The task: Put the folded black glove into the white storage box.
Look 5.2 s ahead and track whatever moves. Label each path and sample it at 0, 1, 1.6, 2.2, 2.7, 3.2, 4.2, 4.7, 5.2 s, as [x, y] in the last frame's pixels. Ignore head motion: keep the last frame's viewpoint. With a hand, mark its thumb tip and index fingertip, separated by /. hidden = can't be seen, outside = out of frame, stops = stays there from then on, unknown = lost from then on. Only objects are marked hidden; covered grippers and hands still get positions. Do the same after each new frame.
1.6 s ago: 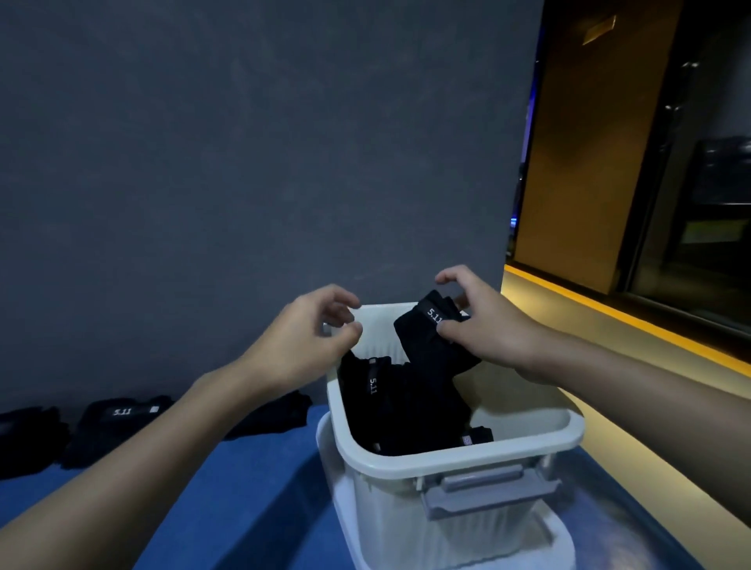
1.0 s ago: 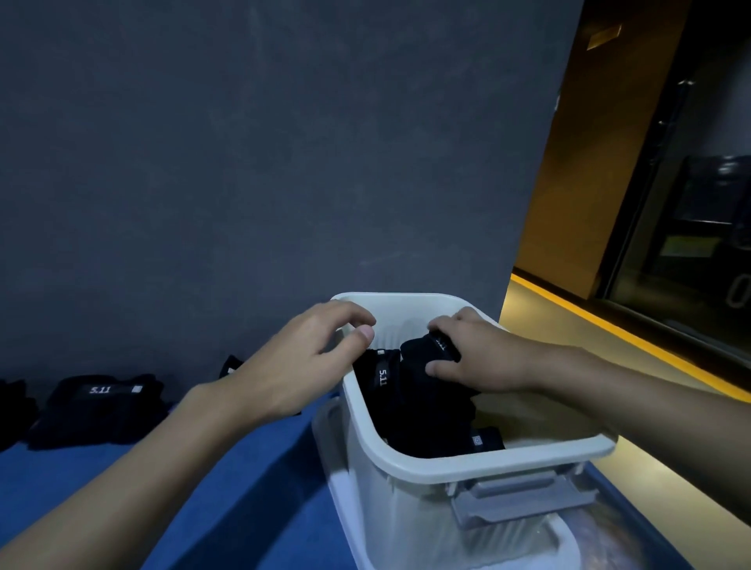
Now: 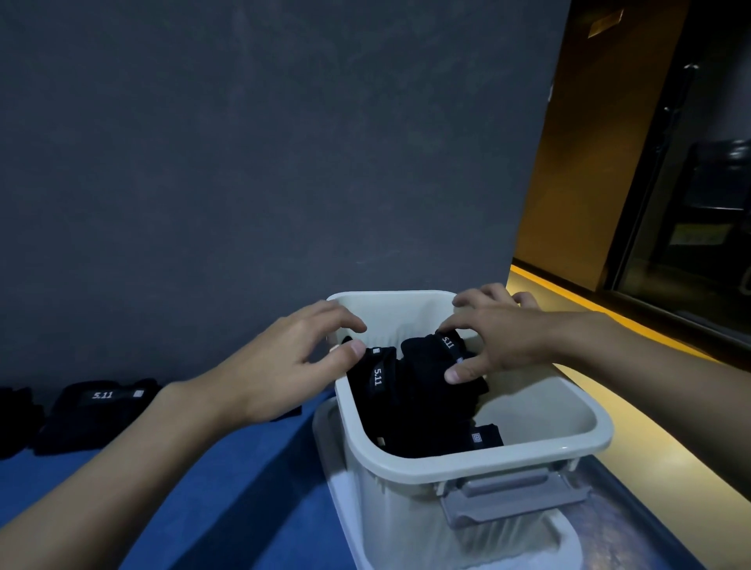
folded black 5.11 glove: [94, 415] [94, 415] [94, 415] [90, 421] [88, 429] [72, 420] [119, 309] [431, 300] [426, 337]
left hand: [360, 341]/[369, 332] [241, 303]/[255, 307] [43, 446]/[66, 408] [67, 458]/[81, 413] [69, 454]/[67, 409] [47, 420]/[10, 394] [114, 264]/[76, 195] [418, 260]/[394, 195] [404, 291]/[392, 240]
right hand: [441, 374]/[436, 330] [322, 329]/[323, 297] [106, 407]/[133, 359] [97, 412]/[130, 401] [84, 440]/[112, 409] [78, 425]/[101, 390] [130, 339]/[177, 280] [418, 271]/[401, 218] [421, 318]/[409, 253]

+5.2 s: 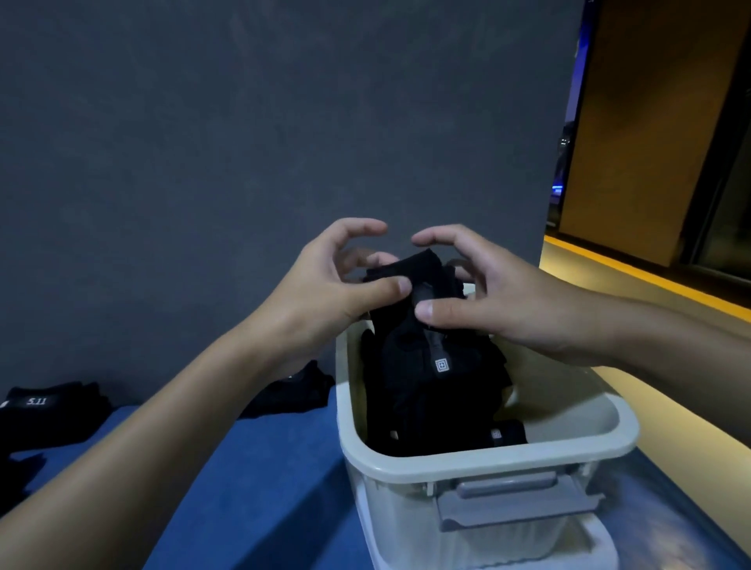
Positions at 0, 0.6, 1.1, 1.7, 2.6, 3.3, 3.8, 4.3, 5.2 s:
folded black 5.11 glove: [422, 331] [414, 404] [409, 412] [416, 416] [413, 423] stops
folded black 5.11 glove: [290, 394] [290, 394] [290, 394] [290, 394] [290, 394] [261, 386] [289, 384] [270, 405] [224, 383]
left hand: [404, 284]/[391, 232] [361, 360]/[378, 337] [355, 370]/[377, 347] [351, 388]/[371, 349] [251, 347]/[279, 339] [172, 410]/[179, 396] [243, 400]/[251, 368] [231, 407]/[222, 380] [151, 388]/[162, 327]
right hand: [418, 312]/[408, 244] [404, 395]/[397, 352] [409, 429]/[386, 355] [403, 441]/[386, 382] [350, 344]/[345, 329] [216, 393]/[245, 367] [255, 410]/[291, 371] [248, 408]/[286, 375] [185, 382]/[223, 335]

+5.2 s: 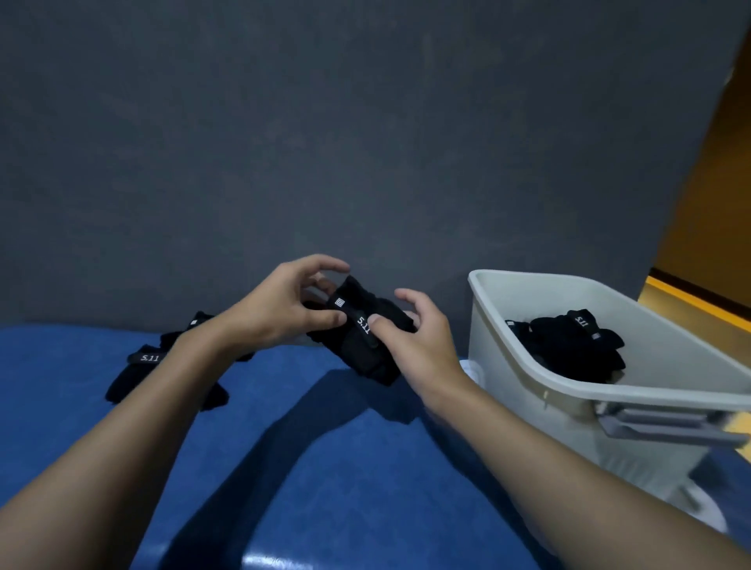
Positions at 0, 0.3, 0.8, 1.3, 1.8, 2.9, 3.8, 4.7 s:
folded black 5.11 glove: [363, 331] [377, 317] [525, 237] [634, 260] [640, 296] [637, 376] [628, 391] [647, 372]
left hand: [342, 318]/[352, 273] [362, 295]/[372, 234] [491, 194]/[455, 143] [605, 219]/[574, 176] [621, 263]/[601, 224] [560, 300]/[557, 305] [549, 316]/[541, 313] [459, 282]/[460, 293]
right hand: [370, 316]/[390, 288] [374, 307]/[388, 265] [523, 231]/[527, 203] [639, 238]/[616, 214] [648, 270]/[613, 244] [613, 357]/[587, 327] [603, 388]/[561, 343] [525, 296]/[507, 277]

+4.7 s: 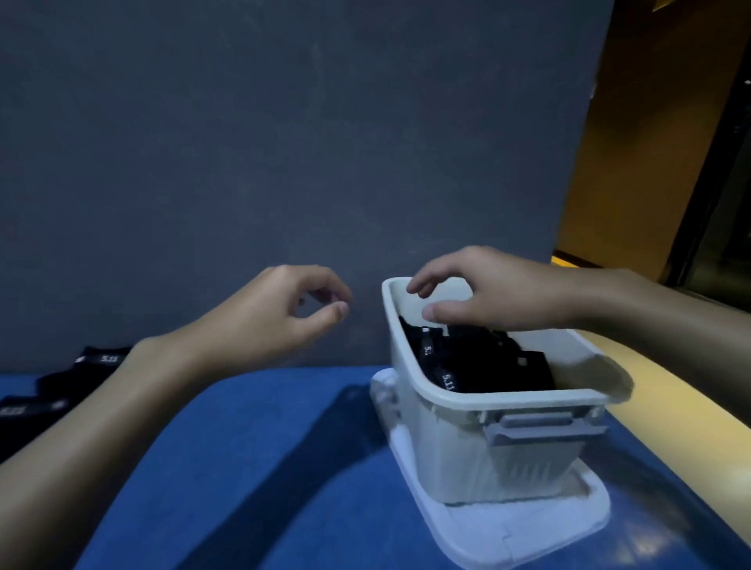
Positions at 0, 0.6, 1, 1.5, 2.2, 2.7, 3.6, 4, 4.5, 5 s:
folded black 5.11 glove: [26, 423] [26, 423] [42, 432] [65, 435] [180, 304] [401, 265] [425, 321] [426, 328] [424, 320] hidden
left hand: [348, 300]/[351, 311] [16, 411]/[7, 380] [24, 426]/[11, 413] [62, 419]/[35, 399] [158, 268]/[141, 231] [389, 213]/[371, 186] [398, 311]/[398, 299] [395, 311]/[398, 300] [377, 304]/[384, 305] [168, 316]/[178, 315]
right hand: [415, 309]/[401, 290] [94, 411]/[110, 395] [49, 420]/[82, 397] [92, 415]/[112, 371] [200, 294]/[220, 236] [403, 256]/[391, 193] [414, 310]/[417, 282] [418, 337]/[419, 300] [421, 329]/[424, 279] [254, 306]/[260, 283]

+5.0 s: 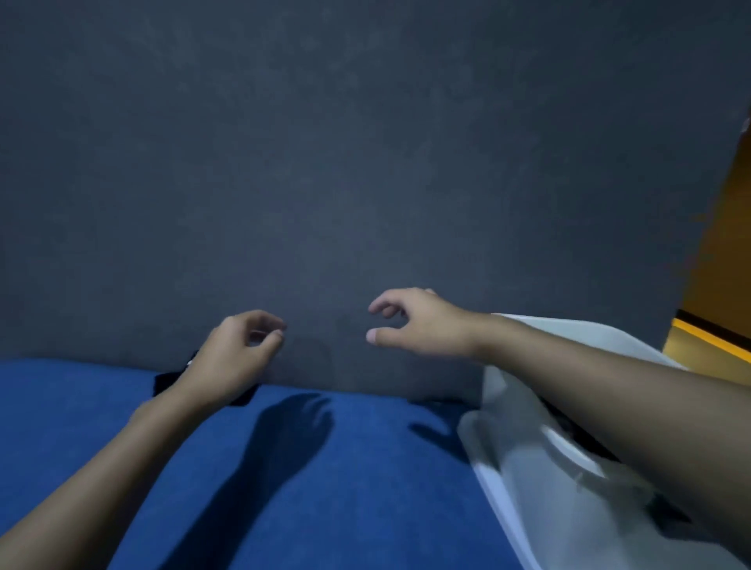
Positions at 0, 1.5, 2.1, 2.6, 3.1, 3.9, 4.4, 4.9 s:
folded black 5.11 glove: [194, 383] [278, 352] [469, 302] [629, 333] [601, 358] [607, 363] [376, 350] [376, 350]
white storage box: [598, 452] [598, 452] [598, 452] [598, 452] [598, 452] [598, 452] [612, 463] [530, 435]
left hand: [280, 333]/[288, 333] [259, 340]/[240, 332] [464, 260]/[450, 215] [547, 312]/[541, 292] [536, 337]/[536, 325] [525, 352]/[516, 340] [543, 417]/[522, 356] [460, 391]/[447, 332]
right hand: [362, 331]/[365, 308] [288, 344]/[295, 307] [489, 294]/[484, 243] [623, 319]/[622, 279] [592, 334]/[605, 311] [608, 376]/[604, 331] [649, 384]/[639, 336] [560, 348]/[559, 310]

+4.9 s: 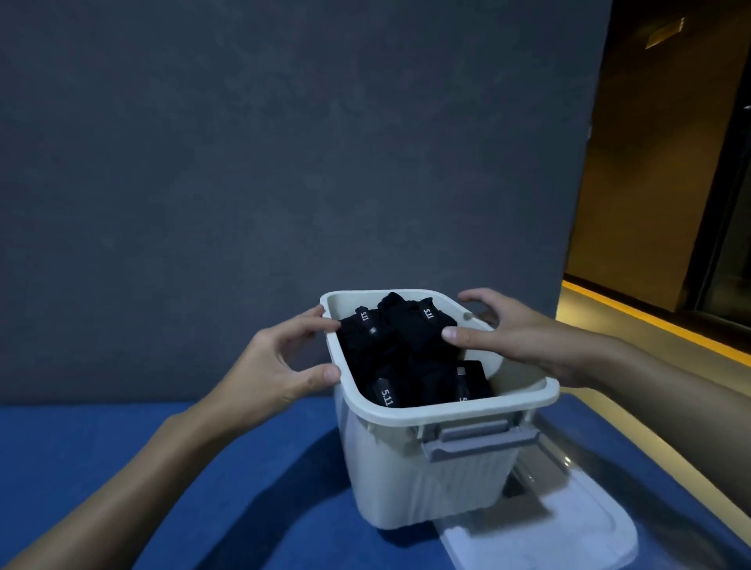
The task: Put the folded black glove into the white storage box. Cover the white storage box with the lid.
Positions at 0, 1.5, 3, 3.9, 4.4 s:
white storage box: [431, 409] [307, 435] [314, 442] stops
white plastic box lid: [528, 508] [528, 508] [630, 483] [366, 337] [318, 376]
left hand: [346, 378]/[347, 328] [348, 417]/[280, 403] [558, 485]/[550, 472] [301, 350]/[298, 335] [263, 412]/[260, 385]
right hand: [445, 331]/[450, 299] [456, 483]/[451, 456] outside [420, 401]/[441, 393] [377, 428]/[395, 407]

